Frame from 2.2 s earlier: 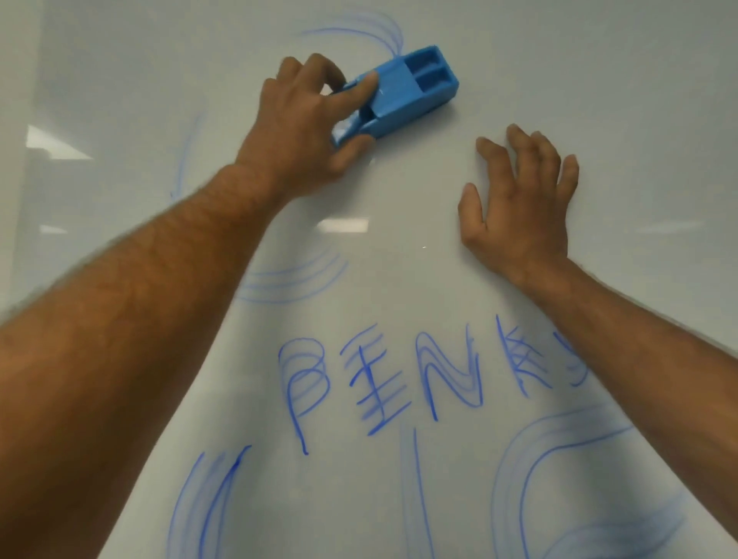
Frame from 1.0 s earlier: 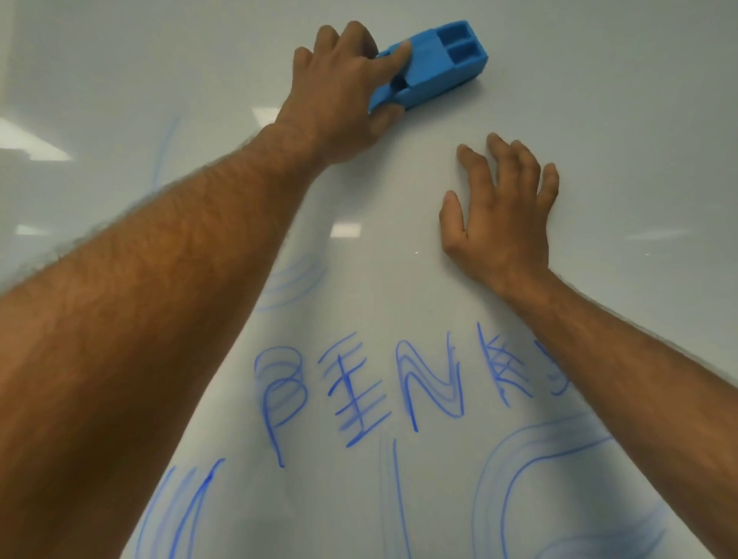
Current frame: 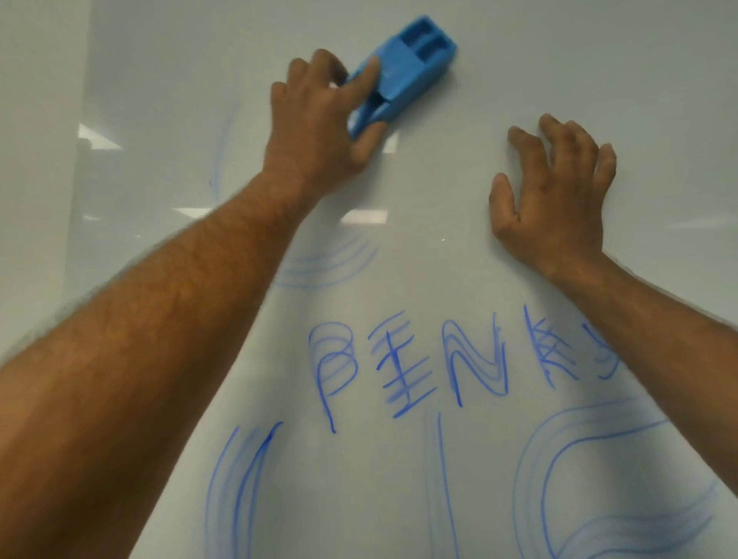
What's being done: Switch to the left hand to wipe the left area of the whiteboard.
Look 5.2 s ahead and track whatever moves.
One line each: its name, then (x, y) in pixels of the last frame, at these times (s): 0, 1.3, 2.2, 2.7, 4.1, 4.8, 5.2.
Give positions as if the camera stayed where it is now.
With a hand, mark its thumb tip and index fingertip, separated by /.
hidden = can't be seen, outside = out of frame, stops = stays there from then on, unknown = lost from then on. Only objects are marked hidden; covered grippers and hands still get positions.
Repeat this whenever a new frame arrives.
blue whiteboard eraser: (398, 71) (145, 148) (308, 222) (321, 217) (360, 303) (406, 294) (491, 425)
left hand: (365, 117)/(352, 61) (153, 195)/(112, 153) (297, 276)/(290, 224) (293, 260)/(285, 209) (331, 341)/(331, 294) (379, 333)/(373, 285) (441, 428)/(472, 391)
right hand: (505, 181)/(525, 133) (506, 181)/(526, 138) (507, 181)/(525, 138) (506, 184)/(526, 138) (618, 213)/(661, 163) (627, 220)/(663, 170) (629, 220)/(663, 172)

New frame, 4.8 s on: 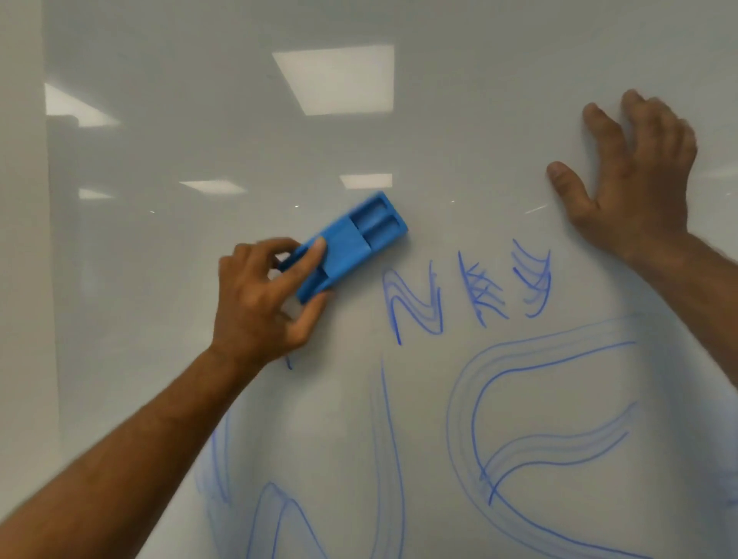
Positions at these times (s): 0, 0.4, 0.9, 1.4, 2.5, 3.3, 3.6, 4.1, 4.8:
blue whiteboard eraser: (345, 246) (421, 358) (443, 285) (431, 217) (532, 335) (590, 336) (514, 222) (554, 318) (531, 310)
left hand: (322, 281)/(313, 238) (379, 362)/(403, 329) (409, 317)/(419, 273) (408, 261)/(403, 215) (483, 347)/(508, 308) (538, 354)/(574, 315) (483, 257)/(483, 210) (506, 334)/(541, 296) (484, 324)/(507, 283)
right hand: (560, 165)/(600, 111) (562, 165)/(600, 113) (565, 165)/(603, 114) (566, 166)/(602, 113) (570, 167)/(601, 116) (613, 171)/(638, 124) stops

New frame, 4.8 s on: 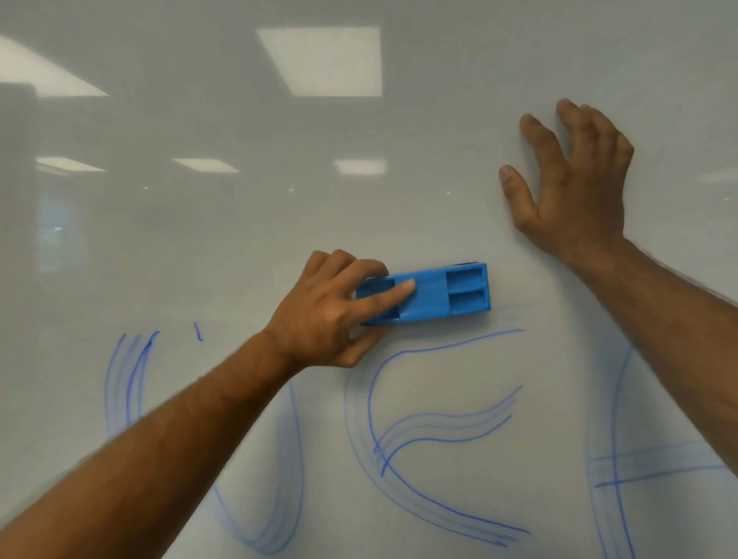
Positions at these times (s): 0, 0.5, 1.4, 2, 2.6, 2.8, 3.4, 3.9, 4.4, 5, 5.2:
blue whiteboard eraser: (423, 294) (461, 280) (666, 360) (670, 275) (666, 247) (711, 332) (712, 236) outside outside outside outside
left hand: (381, 306)/(401, 267) (420, 301)/(437, 259) (610, 377)/(645, 345) (618, 315)/(647, 271) (617, 287)/(641, 239) (655, 361)/(691, 321) (671, 282)/(691, 233) (714, 510)/outside (713, 445)/outside outside outside
right hand: (515, 166)/(540, 120) (540, 185)/(558, 136) (719, 207)/outside (720, 210)/outside outside outside outside outside outside stops

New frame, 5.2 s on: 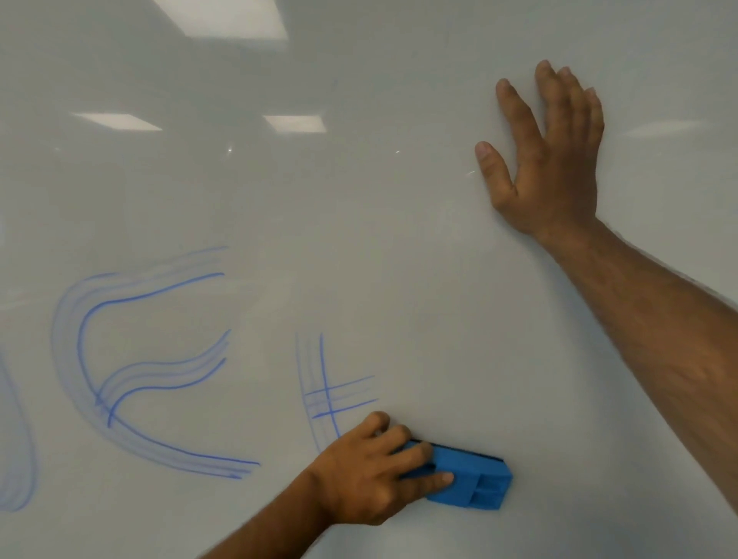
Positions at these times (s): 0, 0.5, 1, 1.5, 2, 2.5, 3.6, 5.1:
blue whiteboard eraser: (457, 475) (473, 416) (449, 414) (353, 184) (332, 344) (335, 366) (358, 386) (213, 349)
left hand: (422, 466)/(450, 461) (430, 423)/(460, 407) (407, 403)/(437, 392) (328, 228)/(319, 180) (293, 345)/(308, 317) (304, 387)/(314, 361) (324, 393)/(341, 375) (189, 374)/(182, 347)
right hand: (490, 139)/(516, 80) (491, 141)/(517, 82) (491, 141)/(517, 84) (491, 143)/(517, 85) (491, 143)/(517, 89) (490, 146)/(517, 93) (450, 229)/(481, 178) (353, 262)/(358, 209)

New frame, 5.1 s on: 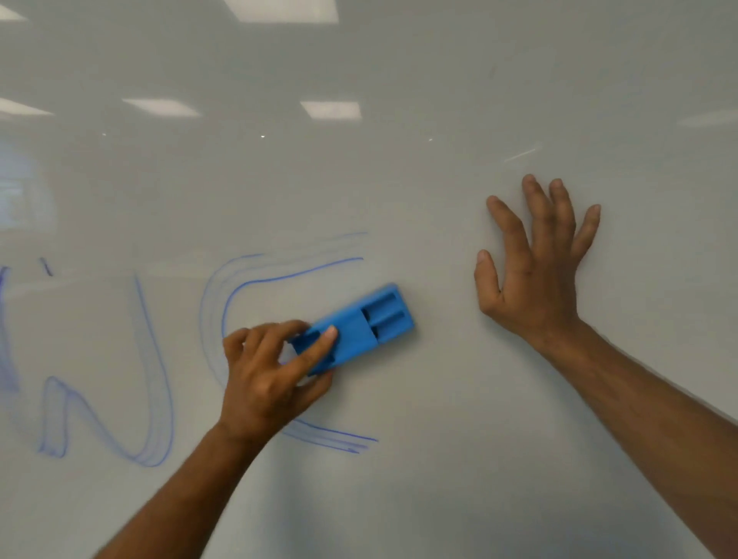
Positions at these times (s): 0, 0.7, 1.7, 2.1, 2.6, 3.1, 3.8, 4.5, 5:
blue whiteboard eraser: (352, 330) (345, 337) (357, 247) (315, 277) (294, 307) (211, 231) (245, 378) (285, 356) (268, 407)
left hand: (327, 352)/(330, 327) (315, 352)/(322, 327) (325, 280)/(330, 245) (276, 291)/(282, 259) (259, 318)/(267, 295) (189, 264)/(177, 226) (210, 377)/(228, 364) (256, 374)/(263, 355) (232, 402)/(255, 395)
right hand: (487, 251)/(498, 199) (480, 250)/(497, 196) (473, 250)/(492, 198) (472, 250)/(491, 198) (442, 256)/(463, 201) (381, 255)/(393, 202) (377, 255)/(392, 203) stops

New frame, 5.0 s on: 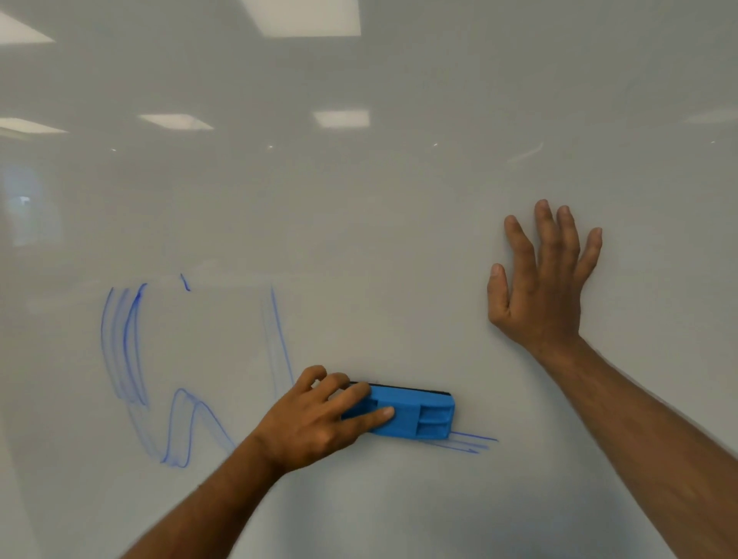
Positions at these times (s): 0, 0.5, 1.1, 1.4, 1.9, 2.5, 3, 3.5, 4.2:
blue whiteboard eraser: (400, 411) (367, 381) (429, 418) (453, 436) (490, 480) (459, 403) (390, 436) (267, 296) (286, 411)
left hand: (361, 408)/(389, 400) (345, 403)/(352, 382) (400, 436)/(415, 419) (418, 446)/(440, 432) (445, 476)/(476, 470) (422, 414)/(448, 400) (351, 435)/(381, 427) (234, 308)/(240, 279) (250, 401)/(278, 396)
right hand: (502, 262)/(517, 216) (502, 263)/(517, 218) (500, 264)/(515, 217) (499, 264)/(514, 217) (497, 265)/(512, 219) (497, 266)/(511, 220) (493, 271)/(500, 229) (398, 265)/(406, 205) (377, 259)/(410, 209)

